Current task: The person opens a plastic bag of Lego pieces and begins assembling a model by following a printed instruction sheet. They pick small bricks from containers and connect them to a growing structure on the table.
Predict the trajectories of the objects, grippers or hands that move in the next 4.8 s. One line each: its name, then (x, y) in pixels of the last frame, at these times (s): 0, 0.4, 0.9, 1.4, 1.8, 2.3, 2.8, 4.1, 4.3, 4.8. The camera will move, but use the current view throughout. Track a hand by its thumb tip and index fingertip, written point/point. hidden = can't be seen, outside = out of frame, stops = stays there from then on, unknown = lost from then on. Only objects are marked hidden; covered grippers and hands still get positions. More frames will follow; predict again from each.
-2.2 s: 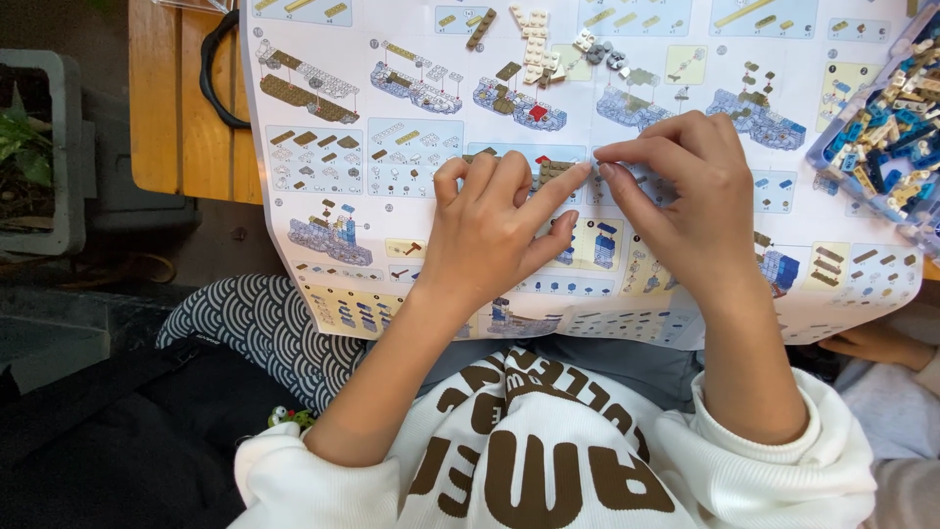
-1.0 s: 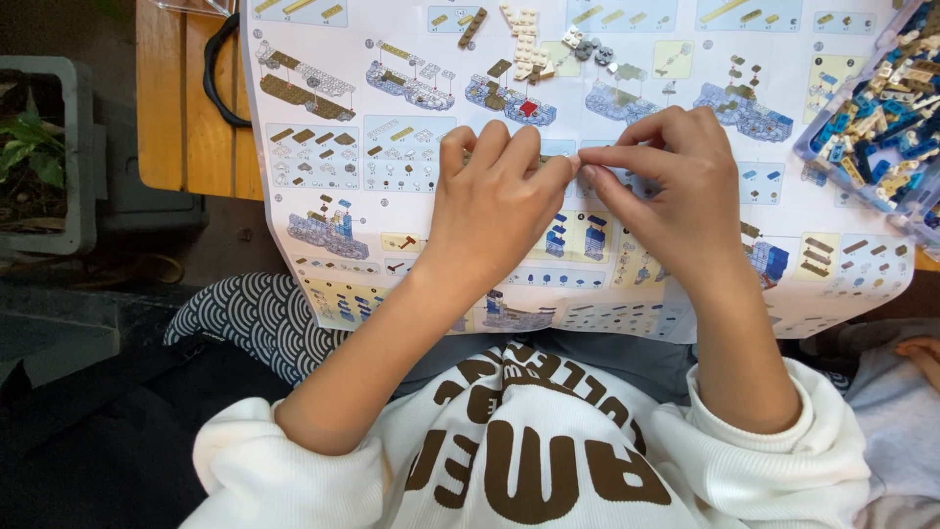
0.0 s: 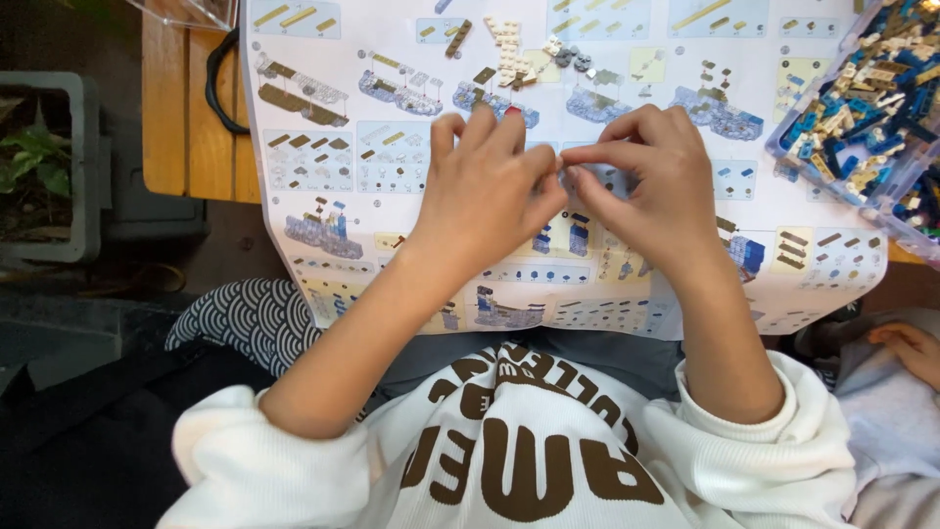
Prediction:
small white Lego plate: (561, 165) (550, 157) (530, 159) (536, 162) (533, 156) (544, 167) (547, 171) (541, 171) stops
brown Lego plate assembly: hidden (510, 173) (493, 170) stops
left hand: (549, 171)/(539, 174) (530, 155)/(553, 151) (474, 153)/(504, 136) (485, 206)/(503, 191) (511, 192)/(516, 186) (512, 192)/(512, 179) (461, 187)/(456, 150) (514, 175)/(501, 181) (514, 182)/(504, 180) (505, 187)/(493, 169)
right hand: (571, 163)/(564, 155) (566, 163)/(564, 152) (548, 174)/(549, 142) (538, 159)/(543, 147) (535, 154)/(537, 143) (550, 165)/(551, 155) (523, 203)/(539, 147) (540, 175)/(527, 156) stops

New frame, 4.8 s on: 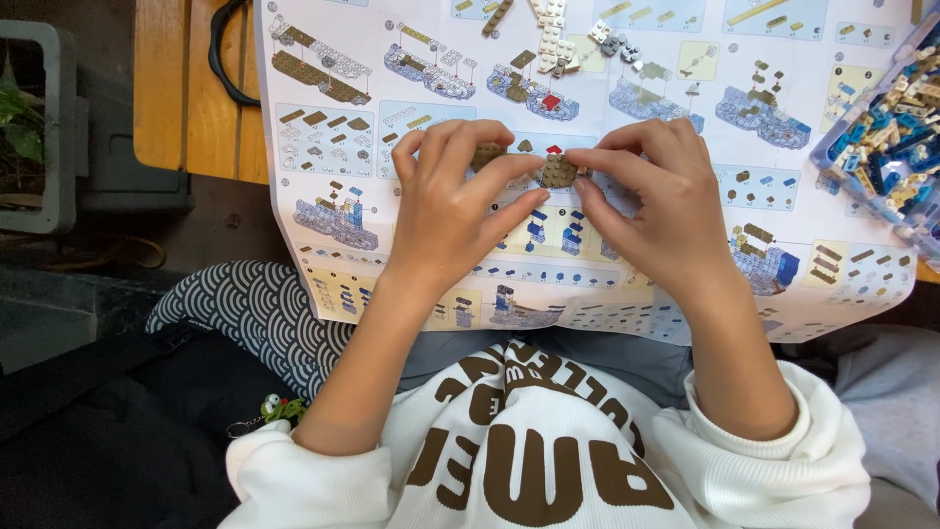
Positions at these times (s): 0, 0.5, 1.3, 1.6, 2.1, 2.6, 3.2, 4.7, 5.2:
left hand: (544, 186)/(535, 166) (534, 182)/(527, 170) (531, 180)/(526, 160) (538, 178)/(530, 161) (542, 181)/(532, 161) (538, 179)/(533, 163) (530, 178)/(530, 159) (535, 178)/(533, 157) (436, 150)/(451, 108)
right hand: (580, 176)/(569, 153) (580, 173)/(566, 153) (577, 173)/(566, 151) (576, 173)/(568, 150) (576, 176)/(565, 153) (577, 177)/(569, 152) (576, 177)/(568, 152) (618, 153)/(590, 139) (617, 154)/(593, 126)

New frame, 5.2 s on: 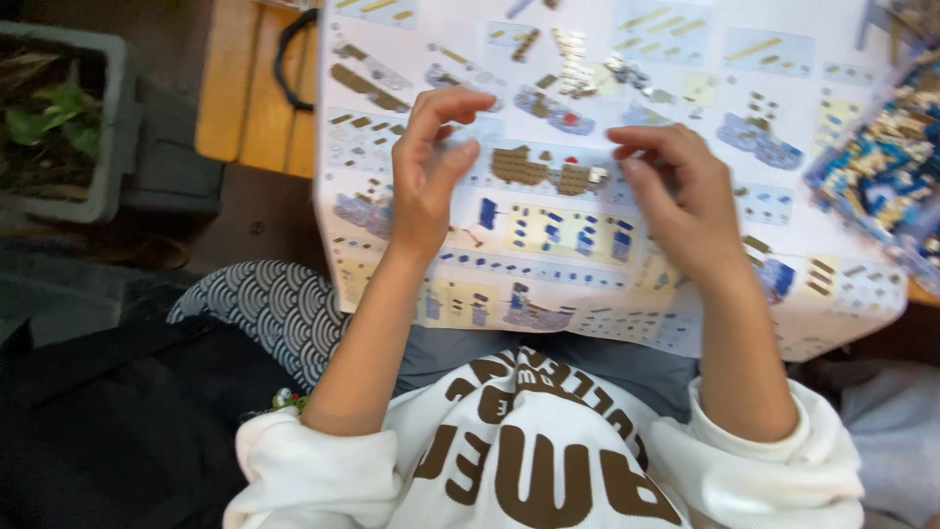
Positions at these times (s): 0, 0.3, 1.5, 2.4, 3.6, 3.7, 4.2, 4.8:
left hand: (475, 142)/(489, 108) (421, 174)/(409, 130) (424, 200)/(407, 144) (429, 182)/(399, 145) (425, 197)/(394, 142) (425, 196)/(393, 140) (435, 203)/(411, 149) (423, 179)/(394, 110)
right hand: (629, 161)/(609, 136) (650, 152)/(630, 122) (658, 147)/(641, 128) (764, 129)/(742, 120) (666, 149)/(639, 138) stops

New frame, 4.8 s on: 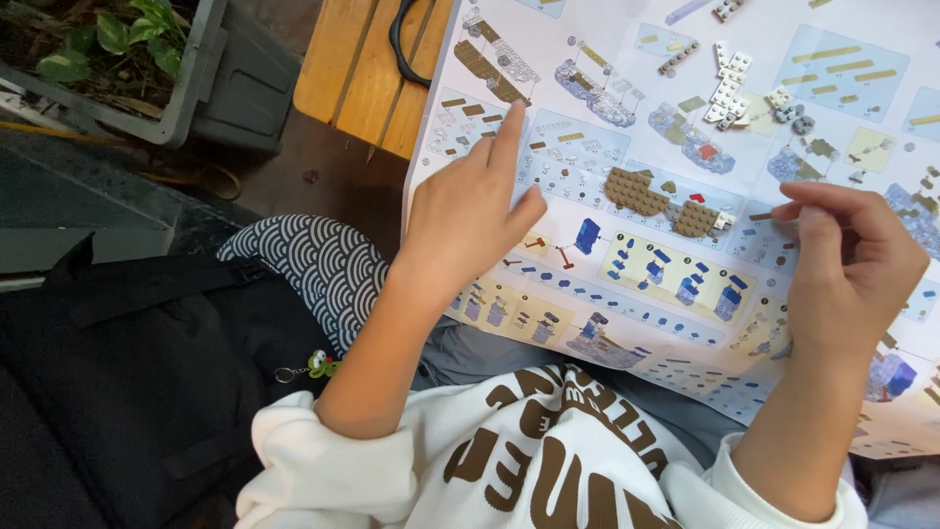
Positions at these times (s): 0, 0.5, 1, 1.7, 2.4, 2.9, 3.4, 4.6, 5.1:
small cream-white Lego brick: (739, 109) (739, 109) (739, 109) (739, 109) (739, 109) (739, 109) (739, 109) (734, 107) (764, 100)
left hand: (532, 185)/(518, 103) (526, 181)/(517, 93) (510, 165)/(511, 78) (513, 161)/(512, 71) (517, 157)/(510, 77) (516, 159)/(509, 83) stops
right hand: (820, 211)/(786, 190) (818, 215)/(786, 191) (815, 212)/(785, 191) (832, 204)/(801, 183) (794, 179)/(776, 158) (789, 159)/(791, 127) (771, 93)/(776, 73) (740, 110)/(749, 103) (769, 105)/(772, 111)

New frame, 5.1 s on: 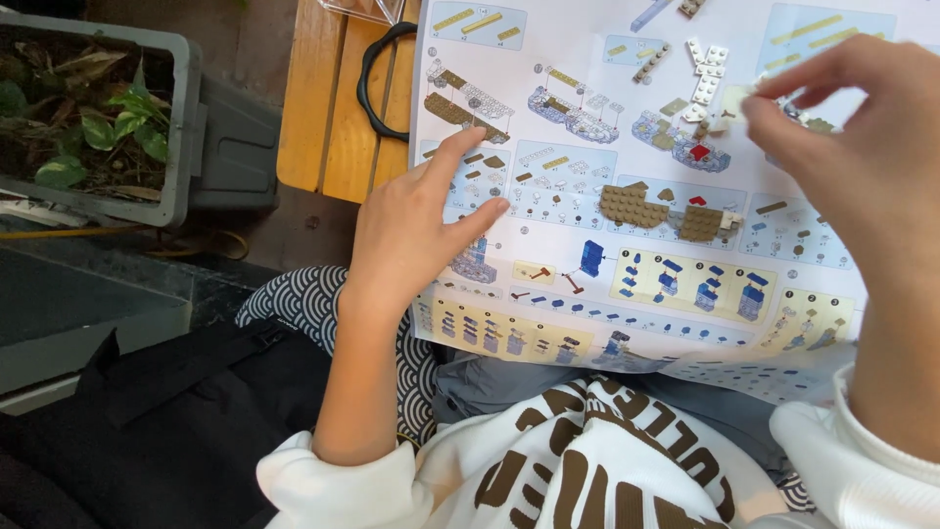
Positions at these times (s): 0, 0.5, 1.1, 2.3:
small cream-white Lego brick: (749, 97) (805, 231) (809, 227) (818, 217)
right hand: (755, 101)/(759, 106) (820, 237)/(812, 224) (810, 245)/(819, 207) (822, 221)/(828, 207)

